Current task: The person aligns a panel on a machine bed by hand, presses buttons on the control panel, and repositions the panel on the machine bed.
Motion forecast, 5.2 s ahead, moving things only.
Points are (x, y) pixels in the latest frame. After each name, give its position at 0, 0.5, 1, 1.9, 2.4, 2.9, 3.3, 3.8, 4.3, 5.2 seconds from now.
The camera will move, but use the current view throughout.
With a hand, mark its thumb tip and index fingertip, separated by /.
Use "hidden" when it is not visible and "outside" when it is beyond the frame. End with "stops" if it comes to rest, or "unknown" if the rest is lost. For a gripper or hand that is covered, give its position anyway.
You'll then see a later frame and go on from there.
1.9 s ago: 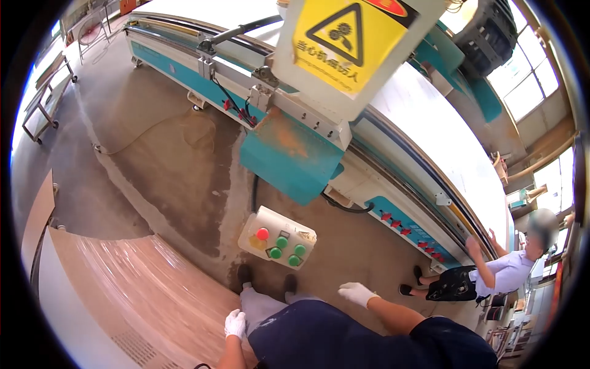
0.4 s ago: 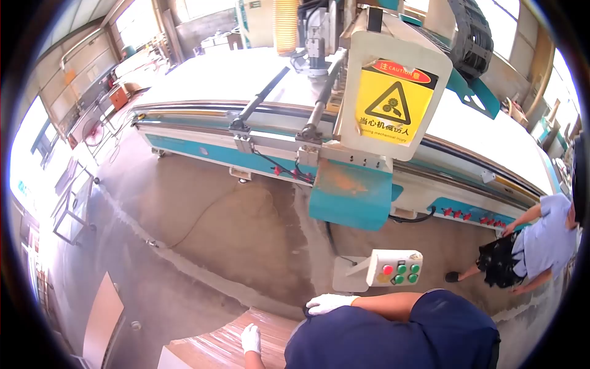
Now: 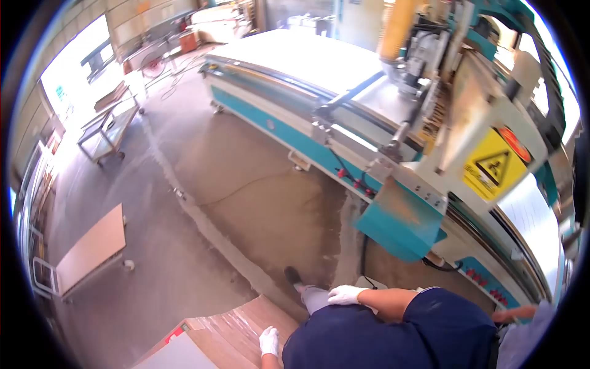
left hand: (274, 330)/(273, 326) (232, 300)/(233, 304) (199, 241)/(200, 244) (127, 233)/(132, 240) (125, 229)/(131, 233) (80, 219)/(82, 223) (109, 214)/(112, 219) (108, 154)/(108, 156) (123, 143)/(122, 144) (92, 106)/(92, 106)
right hand: (330, 301)/(330, 298) (288, 231)/(291, 233) (243, 195)/(244, 196) (163, 187)/(164, 186) (104, 188)/(107, 188) (107, 185)/(110, 185) (116, 163)/(117, 166) (139, 127)/(142, 131) (133, 142)/(136, 147) (121, 179)/(122, 184)

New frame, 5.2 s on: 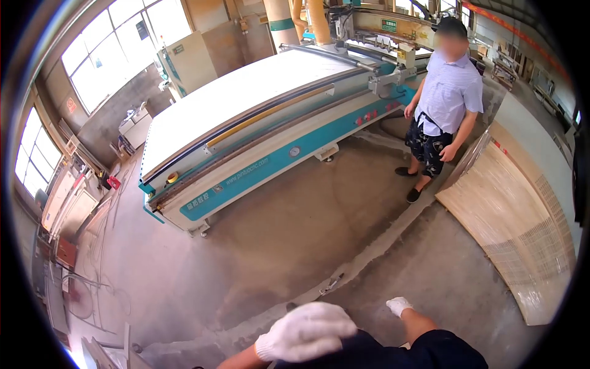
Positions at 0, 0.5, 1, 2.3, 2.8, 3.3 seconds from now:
left hand: (335, 338)/(351, 326) outside unknown
right hand: (386, 304)/(388, 306) (362, 322)/(360, 322) unknown

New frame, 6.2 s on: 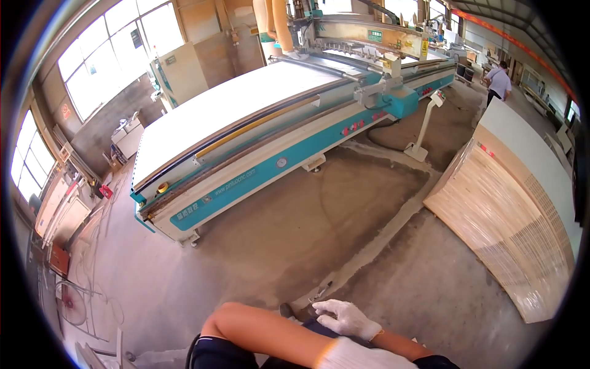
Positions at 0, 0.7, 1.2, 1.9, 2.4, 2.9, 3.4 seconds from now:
left hand: outside outside outside outside/(137, 358) (96, 272)/(97, 269) (77, 213)/(85, 210) (69, 220)/(72, 215)
right hand: (322, 320)/(318, 307) (336, 324)/(328, 310) outside (127, 346)/(121, 342) (95, 264)/(94, 260) (88, 209)/(85, 207) (70, 216)/(68, 215)

